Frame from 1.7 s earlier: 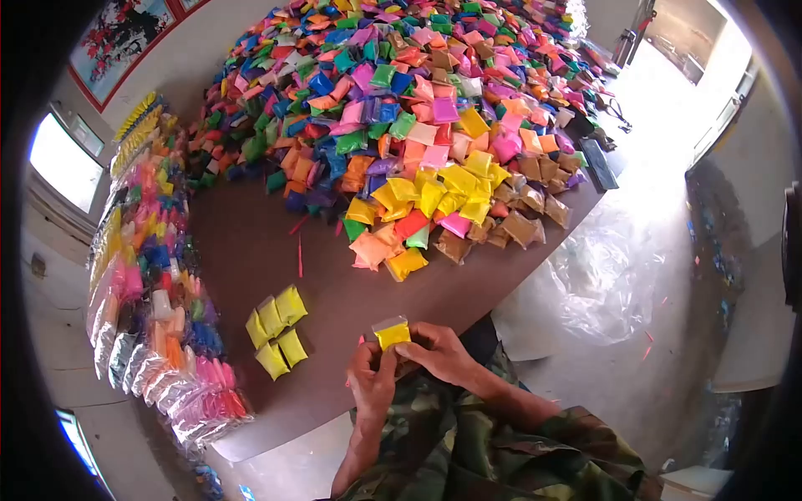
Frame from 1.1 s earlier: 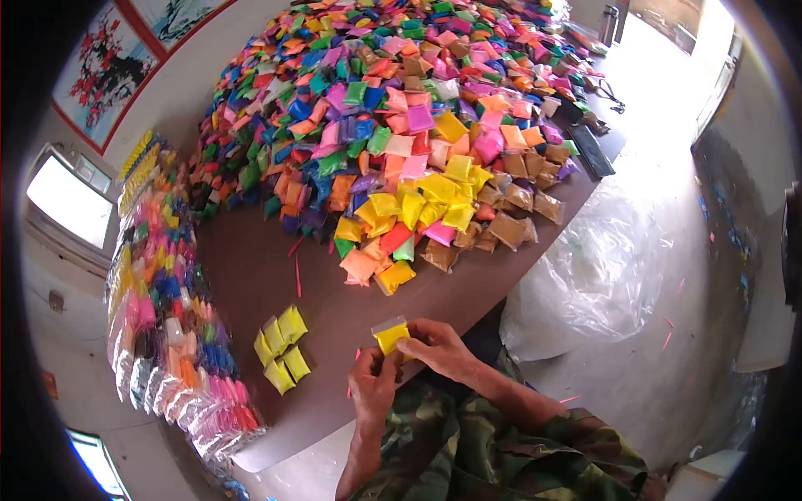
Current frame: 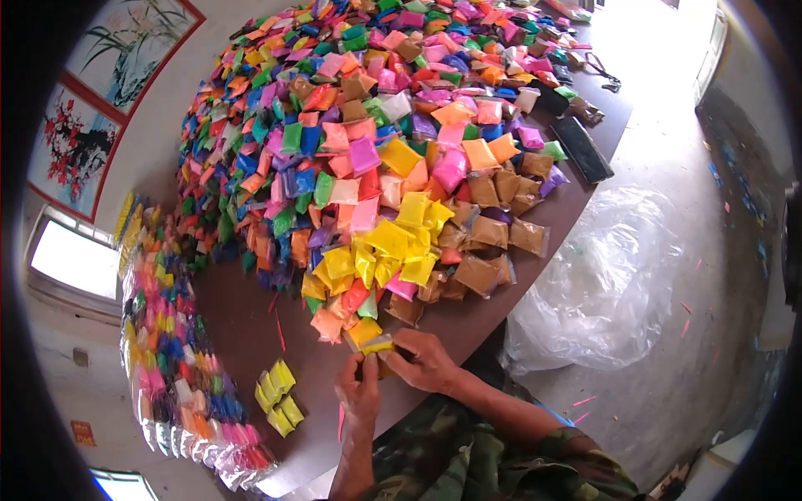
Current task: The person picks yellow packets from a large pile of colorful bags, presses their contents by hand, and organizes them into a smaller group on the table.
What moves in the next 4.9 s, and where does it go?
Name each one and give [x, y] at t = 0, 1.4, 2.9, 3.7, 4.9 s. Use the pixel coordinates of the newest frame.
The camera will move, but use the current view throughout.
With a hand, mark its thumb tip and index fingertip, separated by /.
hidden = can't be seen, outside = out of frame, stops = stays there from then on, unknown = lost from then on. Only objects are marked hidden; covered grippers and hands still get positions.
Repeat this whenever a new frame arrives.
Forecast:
golden-yellow clay packet: hidden hidden hidden [240, 261] [354, 322]
left hand: [373, 358]/[374, 360] [290, 317]/[263, 293] [234, 262]/[220, 252] [225, 269]/[236, 272] [334, 332]/[339, 337]
right hand: [386, 352]/[394, 349] [395, 336]/[401, 343] [391, 341]/[405, 344] [389, 341]/[397, 341] [386, 336]/[392, 331]

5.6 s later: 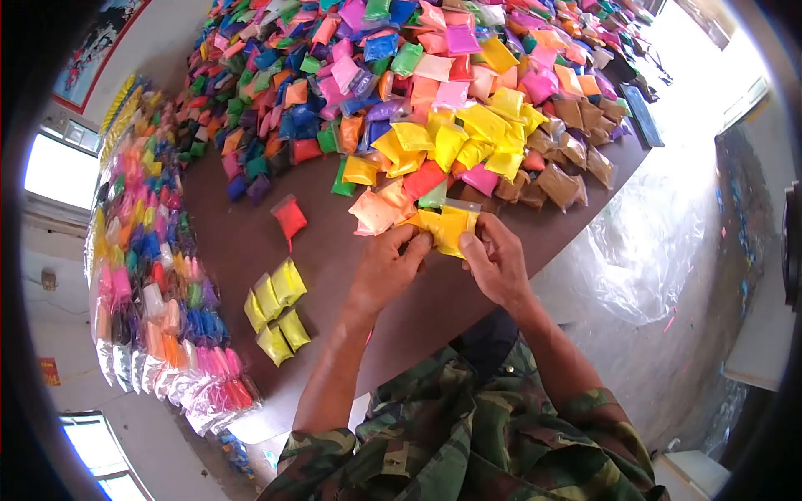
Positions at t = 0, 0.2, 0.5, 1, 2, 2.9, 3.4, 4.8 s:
lemon-yellow clay packet: [456, 232] [453, 234] [457, 242] [461, 237] [443, 273] [434, 285] stops
golden-yellow clay packet: [427, 228] [427, 232] [426, 239] [364, 173] stops
left hand: [426, 241]/[424, 249] [427, 238]/[421, 224] [430, 250]/[420, 234] [354, 180]/[349, 172] [433, 268]/[433, 267] [425, 271]/[425, 266] [428, 282]/[425, 281] [374, 277]/[365, 260]
right hand: [464, 235]/[463, 226] [459, 239]/[459, 229] [468, 234]/[466, 235] [473, 223]/[467, 231] [449, 257]/[450, 256] [440, 275]/[443, 275] [433, 272]/[441, 267] [446, 275]/[444, 271]

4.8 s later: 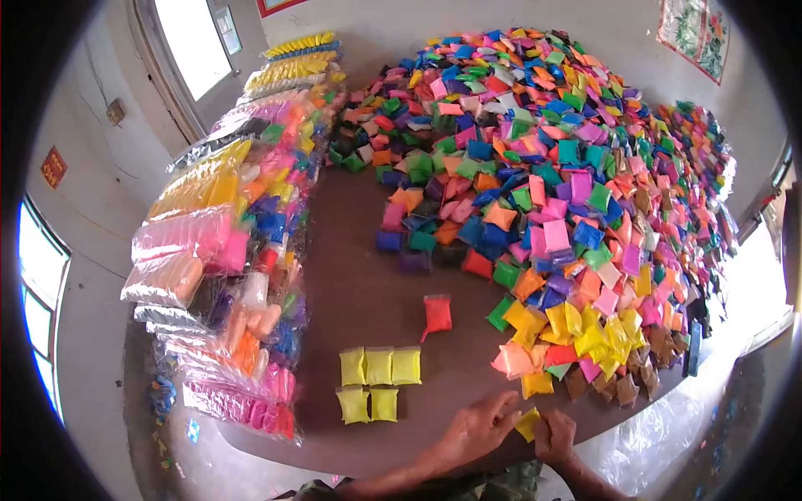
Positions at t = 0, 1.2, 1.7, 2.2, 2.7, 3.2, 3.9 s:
golden-yellow clay packet: hidden [494, 160] [494, 160] [494, 160] [483, 166] [445, 268] [387, 436]
left hand: [515, 412]/[509, 396] [446, 207]/[441, 186] [497, 187]/[490, 167] [456, 190]/[451, 177] [476, 175]/[471, 165] [430, 267]/[438, 262] [376, 430]/[378, 418]

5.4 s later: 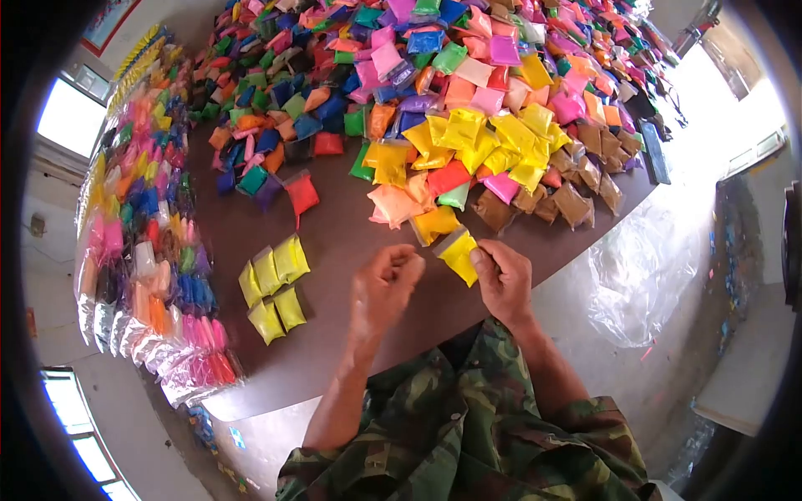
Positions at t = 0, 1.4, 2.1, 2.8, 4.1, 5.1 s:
lemon-yellow clay packet: [460, 257] [448, 277] [445, 270] stops
left hand: [420, 261]/[412, 249] [336, 128]/[346, 105] [294, 71]/[294, 59] [332, 109]/[343, 84] [276, 66]/[269, 59] [298, 55]/[291, 44]
right hand: [476, 251]/[476, 247] [462, 278]/[467, 273] [462, 267]/[462, 260] stops

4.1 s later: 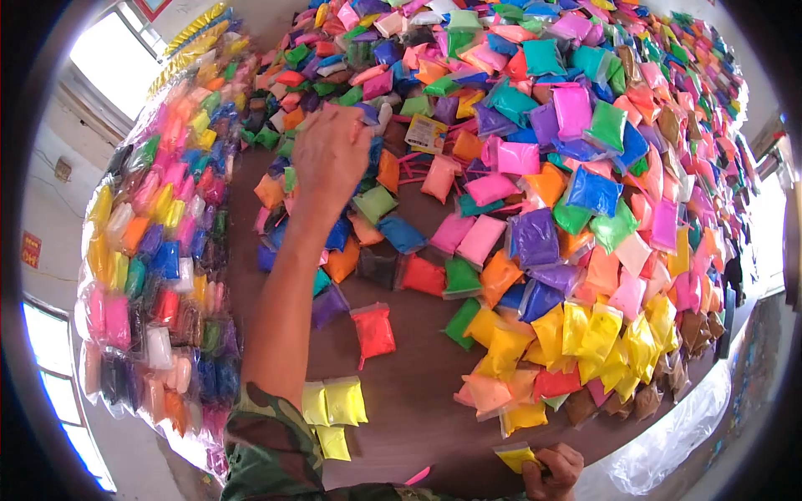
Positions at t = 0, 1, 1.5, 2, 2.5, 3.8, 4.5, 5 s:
golden-yellow clay packet: hidden [401, 173] [401, 173] [401, 173] [401, 173] [399, 171] [429, 308] [518, 391]
golden-yellow clay packet: hidden hidden [348, 149] [341, 149] [392, 258] stops
purple clay packet: hidden [405, 107] [313, 120] [298, 137] [292, 152] hidden hidden hidden
left hand: [367, 130]/[358, 115] [402, 122]/[396, 101] [345, 134]/[335, 128] [325, 138]/[326, 142] [316, 156]/[306, 162] [383, 174]/[377, 166] [402, 298]/[401, 296] [490, 393]/[493, 375]

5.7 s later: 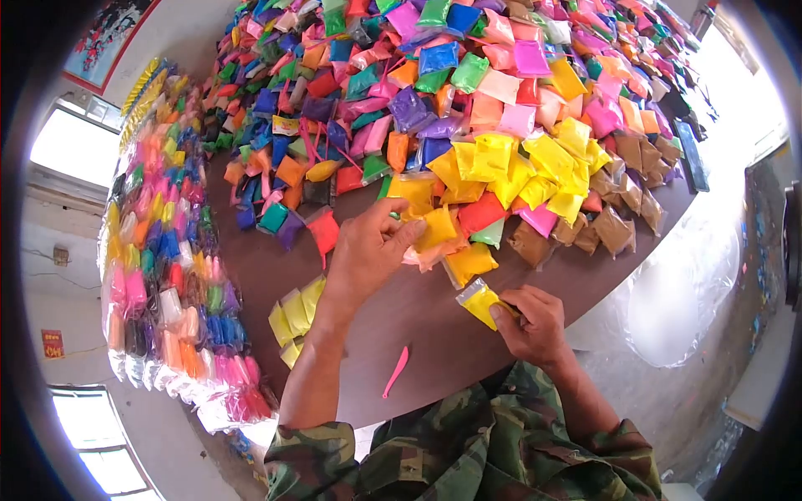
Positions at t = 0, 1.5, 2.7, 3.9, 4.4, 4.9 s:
golden-yellow clay packet: [322, 170] [416, 194] [439, 213] stops
left hand: [413, 224]/[406, 211] [414, 206]/[386, 183] [330, 107]/[321, 90] [253, 113]/[258, 128] [266, 128]/[268, 126] [281, 124]/[267, 116]

